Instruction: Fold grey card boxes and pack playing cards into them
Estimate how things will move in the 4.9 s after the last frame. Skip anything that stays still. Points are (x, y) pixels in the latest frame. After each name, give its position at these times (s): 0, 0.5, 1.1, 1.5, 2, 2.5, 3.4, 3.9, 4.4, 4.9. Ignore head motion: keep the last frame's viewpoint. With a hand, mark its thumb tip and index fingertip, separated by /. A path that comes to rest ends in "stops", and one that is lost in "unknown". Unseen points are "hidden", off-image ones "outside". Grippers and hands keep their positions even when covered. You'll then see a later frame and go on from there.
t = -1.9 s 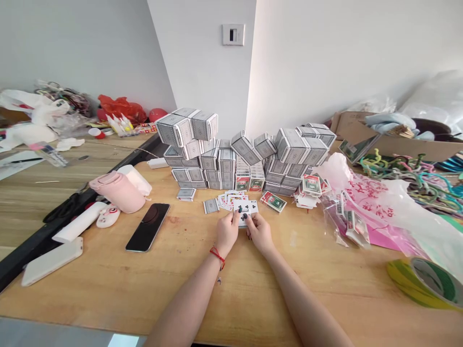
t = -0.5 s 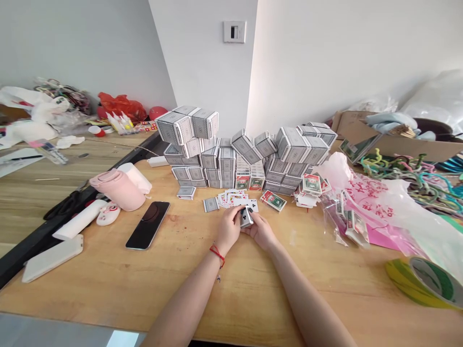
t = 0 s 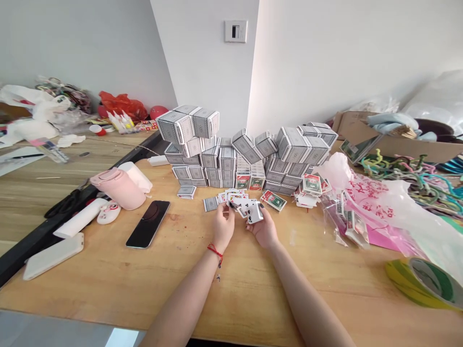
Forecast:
grey folded card box: (255, 213) (264, 209) (252, 213) (250, 214) (250, 214) (249, 215) (247, 213) stops
left hand: (232, 207)/(232, 205) (246, 218)/(245, 214) (249, 226)/(251, 227) (248, 226)/(249, 228) (247, 226)/(247, 228) (248, 227)/(247, 230) (241, 209)/(248, 216) (245, 218)/(241, 218) (250, 224)/(244, 219) (248, 221)/(246, 219)
right hand: (260, 207)/(250, 208) (270, 205)/(262, 205) (258, 209)/(256, 208) (253, 211)/(253, 207) (250, 212)/(253, 205) (251, 213)/(249, 209) (245, 221)/(251, 202) (250, 215)/(255, 203) (252, 217)/(254, 201) (251, 219)/(249, 203)

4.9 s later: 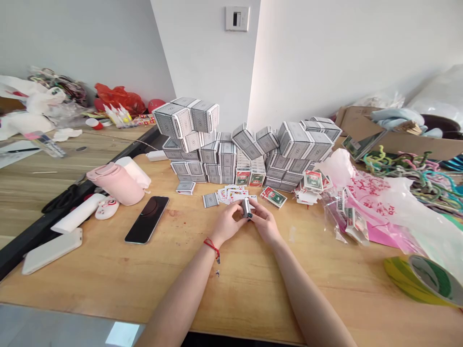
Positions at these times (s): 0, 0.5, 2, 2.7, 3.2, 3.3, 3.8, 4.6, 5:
grey folded card box: (247, 208) (243, 208) (245, 212) (243, 208) (242, 209) (244, 208) (246, 218) stops
left hand: (248, 218)/(245, 216) (242, 217)/(244, 199) (240, 219)/(247, 204) (239, 215)/(243, 199) (239, 216)/(244, 200) (241, 217)/(246, 200) (243, 210)/(244, 210) (245, 211)/(242, 223) (247, 209)/(243, 224)
right hand: (251, 216)/(249, 200) (248, 212)/(244, 207) (250, 212)/(248, 215) (248, 213)/(244, 211) (246, 216)/(242, 212) (247, 214)/(244, 212) (247, 211)/(246, 218) (252, 212)/(251, 222) (257, 208)/(253, 221)

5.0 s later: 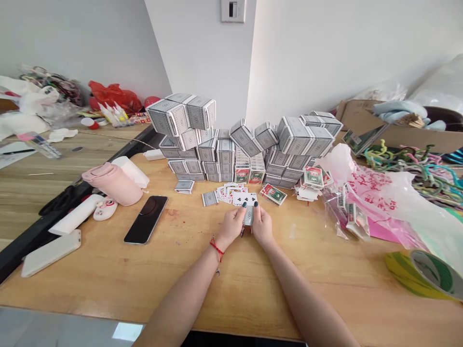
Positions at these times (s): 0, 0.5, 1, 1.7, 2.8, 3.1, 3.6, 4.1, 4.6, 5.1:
grey folded card box: (248, 215) (215, 199) stops
pair of clubs playing cards: (245, 198) (245, 198) (245, 198) (250, 203) (244, 206) stops
left hand: (246, 207)/(243, 222) (208, 197)/(203, 194) (241, 212)/(241, 205) (243, 214)/(246, 211) (237, 205)/(236, 194) (235, 204)/(235, 198) (242, 209)/(240, 198) (236, 204)/(233, 198) (236, 205)/(235, 199) (237, 205)/(235, 205)
right hand: (256, 205)/(252, 218) (253, 211)/(251, 205) (253, 213)/(252, 203) (262, 204)/(270, 200) (248, 211)/(249, 207) (244, 215)/(246, 214) (256, 202)/(255, 211) (251, 207)/(253, 211) (253, 206)/(249, 206) (251, 208)/(248, 205)

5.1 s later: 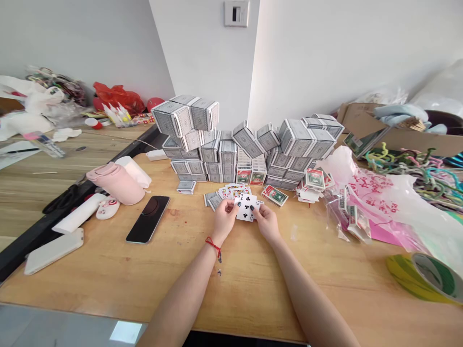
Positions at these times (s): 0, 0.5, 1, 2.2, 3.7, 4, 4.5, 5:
left hand: (239, 206)/(237, 206) (236, 205)/(232, 214) (237, 206)/(236, 215) (239, 208)/(243, 208) (240, 209)/(244, 204) (243, 210)/(246, 202) (245, 208)/(244, 207) (246, 208)/(243, 212)

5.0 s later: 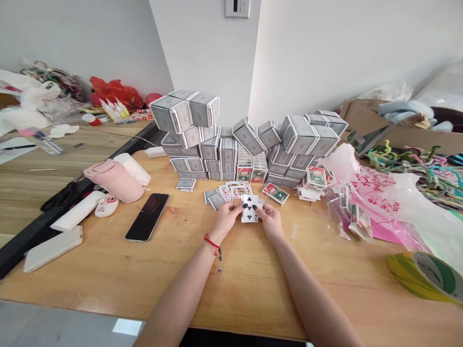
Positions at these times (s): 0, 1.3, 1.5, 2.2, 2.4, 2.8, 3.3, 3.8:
left hand: (247, 206)/(243, 210) (242, 206)/(238, 220) (241, 206)/(238, 220) (239, 203)/(236, 217) (239, 204)/(235, 218) (243, 208)/(238, 219) (249, 212)/(242, 223) (249, 210)/(245, 221)

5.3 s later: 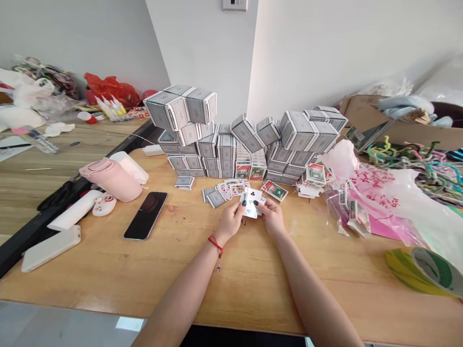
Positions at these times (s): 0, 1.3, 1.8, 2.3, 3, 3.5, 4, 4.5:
pair of clubs playing cards: (251, 202) (246, 207) (243, 206) (249, 206) (244, 203) (242, 203) (240, 207) (241, 208)
left hand: (245, 206)/(243, 217) (240, 203)/(239, 210) (236, 203)/(236, 209) (247, 211)/(247, 215) (240, 206)/(239, 212) (235, 203)/(237, 209) (234, 201)/(235, 208) (237, 201)/(238, 206)
right hand: (256, 205)/(257, 203) (250, 209)/(250, 207) (250, 207)/(245, 206) (256, 208)/(253, 208) (252, 207)/(248, 206) (251, 208)/(247, 206) (249, 209)/(241, 210) (247, 211)/(238, 214)

